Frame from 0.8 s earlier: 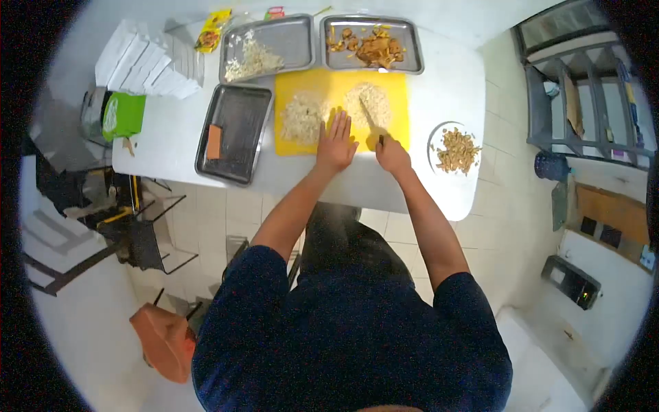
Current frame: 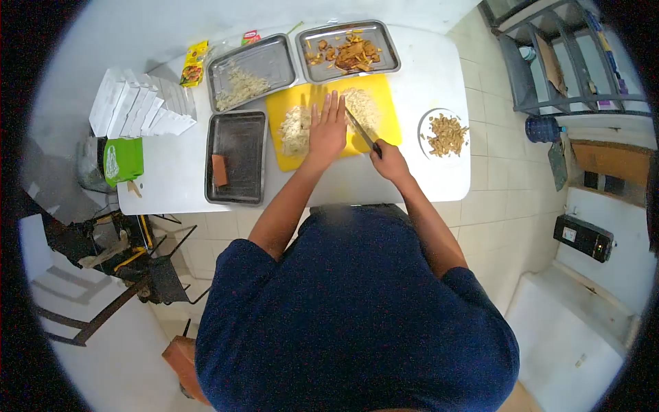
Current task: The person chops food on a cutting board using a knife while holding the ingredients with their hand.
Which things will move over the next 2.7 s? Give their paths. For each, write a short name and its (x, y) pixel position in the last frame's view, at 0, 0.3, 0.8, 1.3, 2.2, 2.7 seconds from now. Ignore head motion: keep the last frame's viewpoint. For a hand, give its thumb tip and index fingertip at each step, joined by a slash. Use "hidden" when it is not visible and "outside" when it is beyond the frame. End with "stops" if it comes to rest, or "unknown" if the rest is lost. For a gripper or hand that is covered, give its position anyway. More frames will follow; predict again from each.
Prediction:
black-handled kitchen knife: (364, 133) (366, 138) (358, 130) (352, 109) (356, 107) (363, 109)
left hand: (345, 121)/(341, 97) (352, 133)/(350, 108) (348, 145)/(346, 118) (355, 120)/(350, 90) (349, 111)/(355, 83) (336, 108)/(348, 80)
right hand: (373, 152)/(377, 150) (377, 153)/(383, 147) (365, 137)/(366, 132) (359, 113)/(360, 106) (367, 112)/(365, 102) (381, 115)/(375, 102)

